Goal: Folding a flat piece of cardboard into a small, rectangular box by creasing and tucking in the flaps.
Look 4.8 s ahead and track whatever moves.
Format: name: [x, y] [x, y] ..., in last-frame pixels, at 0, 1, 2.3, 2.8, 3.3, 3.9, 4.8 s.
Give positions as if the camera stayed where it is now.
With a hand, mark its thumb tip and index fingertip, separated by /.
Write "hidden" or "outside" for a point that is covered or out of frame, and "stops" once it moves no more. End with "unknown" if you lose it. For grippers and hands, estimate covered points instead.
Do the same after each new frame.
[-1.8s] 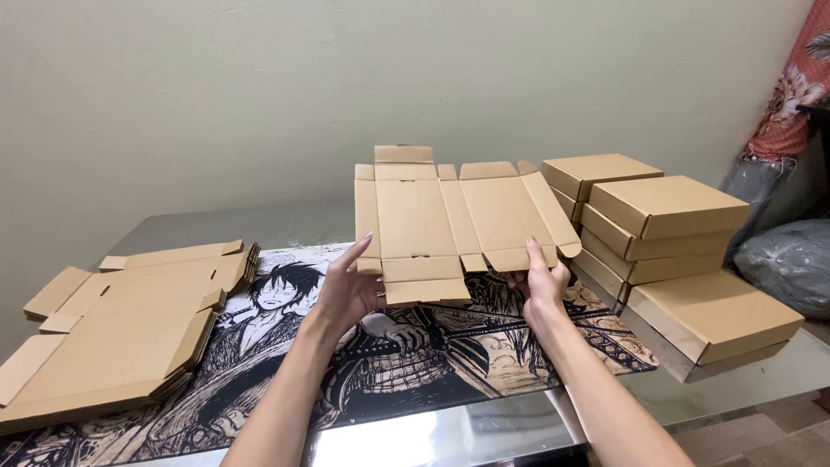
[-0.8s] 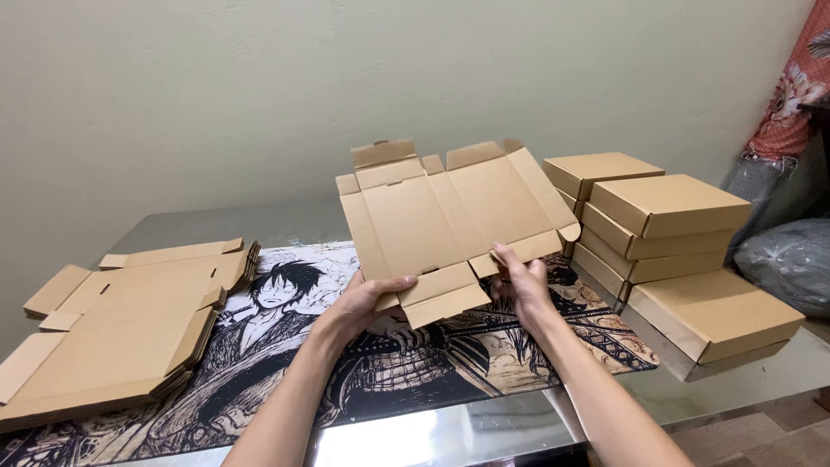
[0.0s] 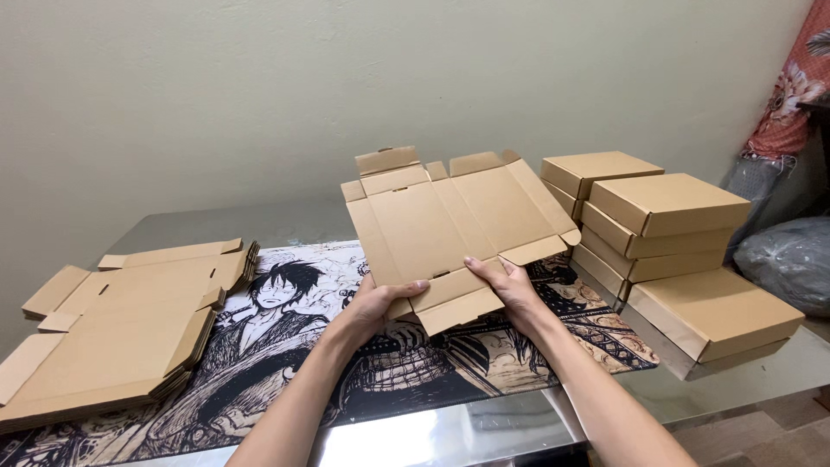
flat brown cardboard box blank: [451, 223] [417, 202] [423, 201] [431, 208] stops
left hand: [428, 285]/[412, 270] [427, 285]/[405, 282] [424, 276]/[424, 278] [332, 229]/[359, 234] [323, 229]/[346, 234] [302, 218]/[356, 221] [317, 222]/[358, 225]
right hand: [466, 265]/[472, 260] [472, 257]/[471, 261] [483, 253]/[489, 252] [481, 253]/[495, 259] [477, 257]/[493, 259] [482, 255]/[496, 258] [483, 253]/[495, 256]

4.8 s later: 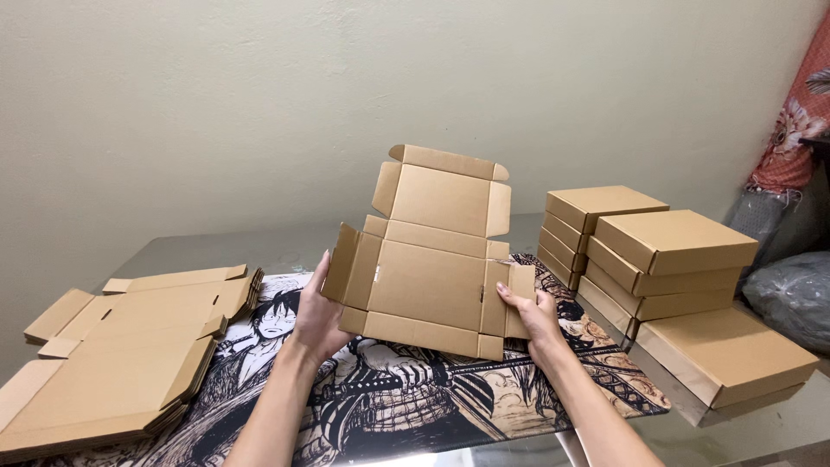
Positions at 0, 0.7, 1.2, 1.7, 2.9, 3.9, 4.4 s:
flat brown cardboard box blank: [434, 244] [432, 247] [425, 254] [415, 249] [431, 253] [445, 248] [445, 251]
left hand: [326, 252]/[366, 256] [341, 256]/[371, 262] [365, 264]/[379, 270] [358, 272]/[370, 268] [353, 270]/[376, 263] [347, 262]/[361, 279] [340, 260]/[360, 277]
right hand: [489, 285]/[502, 288] [504, 276]/[511, 280] [512, 275]/[514, 279] [519, 263]/[507, 266] [523, 267]/[523, 272] [560, 265]/[539, 269] [552, 268]/[543, 277]

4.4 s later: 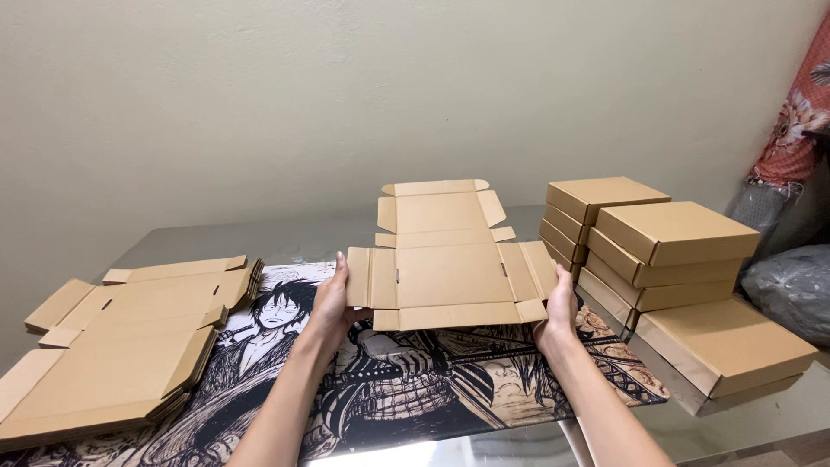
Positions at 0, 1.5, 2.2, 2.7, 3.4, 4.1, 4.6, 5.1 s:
flat brown cardboard box blank: [446, 243] [449, 242] [456, 243] [455, 262] [456, 262] [458, 270] [459, 265] [482, 230]
left hand: [340, 251]/[360, 268] [373, 276]/[374, 270] [379, 276]/[382, 271] [371, 323]/[373, 313] [370, 321]/[373, 315] [397, 351]/[392, 321] [400, 339]/[393, 317] [422, 307]/[416, 299]
right hand: [553, 260]/[544, 269] [541, 260]/[538, 265] [531, 266]/[520, 274] [556, 323]/[529, 324] [557, 320]/[533, 315] [550, 323]/[535, 317] [543, 315]/[526, 322] [553, 278]/[536, 284]

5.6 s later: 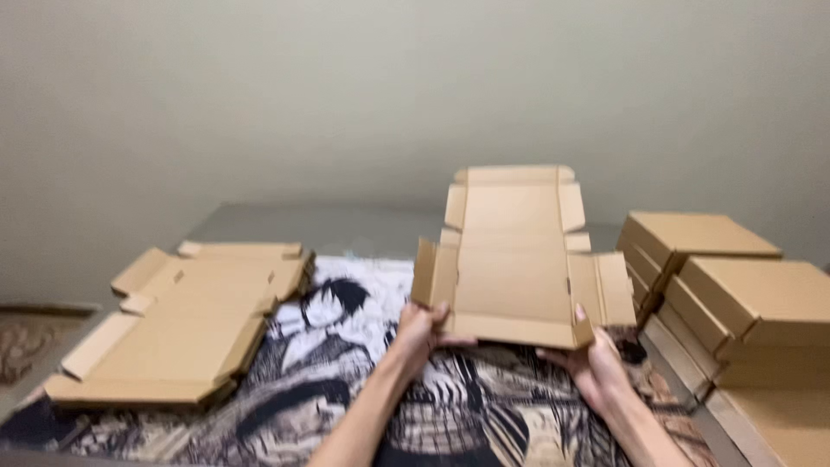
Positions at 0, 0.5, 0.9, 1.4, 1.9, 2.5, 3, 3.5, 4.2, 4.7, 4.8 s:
flat brown cardboard box blank: [512, 246] [508, 205] [485, 202] [479, 208] [473, 209] [470, 210] [471, 210] [469, 210] [468, 220] stops
left hand: [450, 305]/[457, 309] [437, 276]/[430, 262] [428, 263]/[419, 250] [425, 270]/[416, 259] [421, 270]/[411, 256] [418, 270]/[409, 257] [418, 269]/[409, 256] [417, 268]/[408, 255] [411, 268]/[409, 251] [413, 271]/[422, 250] [416, 272]/[423, 252]
right hand: [580, 309]/[561, 306] [578, 261]/[557, 265] [553, 247]/[534, 254] [548, 250]/[528, 257] [546, 251]/[528, 253] [543, 253]/[528, 257] [542, 250]/[527, 255] [546, 251]/[524, 252] [529, 258]/[525, 268] stops

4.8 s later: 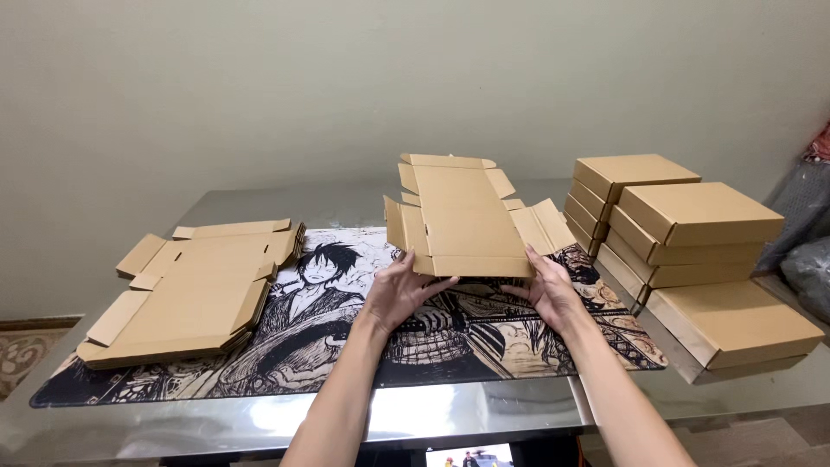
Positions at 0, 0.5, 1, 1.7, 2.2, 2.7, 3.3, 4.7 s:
flat brown cardboard box blank: [463, 209] [457, 207] [464, 208] [471, 214] [471, 212] [467, 217] [451, 217] [442, 220]
left hand: [415, 255]/[422, 239] [440, 269]/[413, 249] [442, 277]/[416, 255] [449, 285]/[437, 263] [432, 249]/[436, 248] [427, 241]/[437, 251] [412, 264]/[415, 259] [421, 249]/[405, 260]
right hand: [527, 244]/[520, 253] [562, 247]/[538, 255] [538, 246]/[544, 238] [519, 262]/[535, 245] [523, 246]/[534, 236] [525, 249]/[533, 238] [519, 256]/[524, 245] [533, 245]/[516, 248]

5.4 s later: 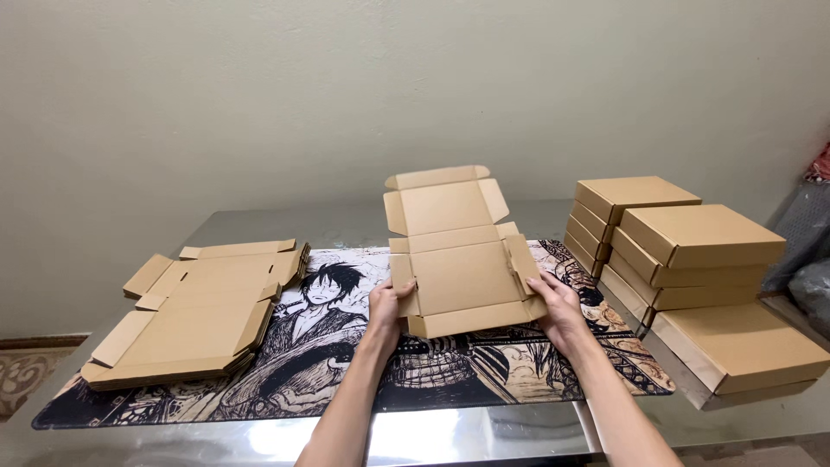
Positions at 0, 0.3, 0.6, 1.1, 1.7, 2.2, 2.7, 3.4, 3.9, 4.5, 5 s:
flat brown cardboard box blank: [454, 243] [459, 248] [469, 255] [474, 266] [475, 274] [475, 275] [475, 281] [469, 288] [465, 293] stops
left hand: [417, 285]/[411, 272] [416, 280]/[403, 269] [421, 287]/[411, 273] [429, 297]/[415, 264] [429, 300]/[420, 265] [428, 302]/[419, 259] [420, 302]/[430, 264] [414, 277]/[408, 271] [409, 270]/[409, 272] [405, 274]/[408, 278] [406, 279]/[405, 276]
right hand: [527, 278]/[530, 266] [526, 283]/[528, 278] [544, 262]/[543, 253] [540, 264]/[535, 253] [543, 261]/[532, 251] [545, 261]/[530, 260] [533, 263]/[527, 260] [540, 261]/[524, 259] [541, 260]/[531, 254] [541, 257]/[530, 255] [547, 258]/[537, 257]

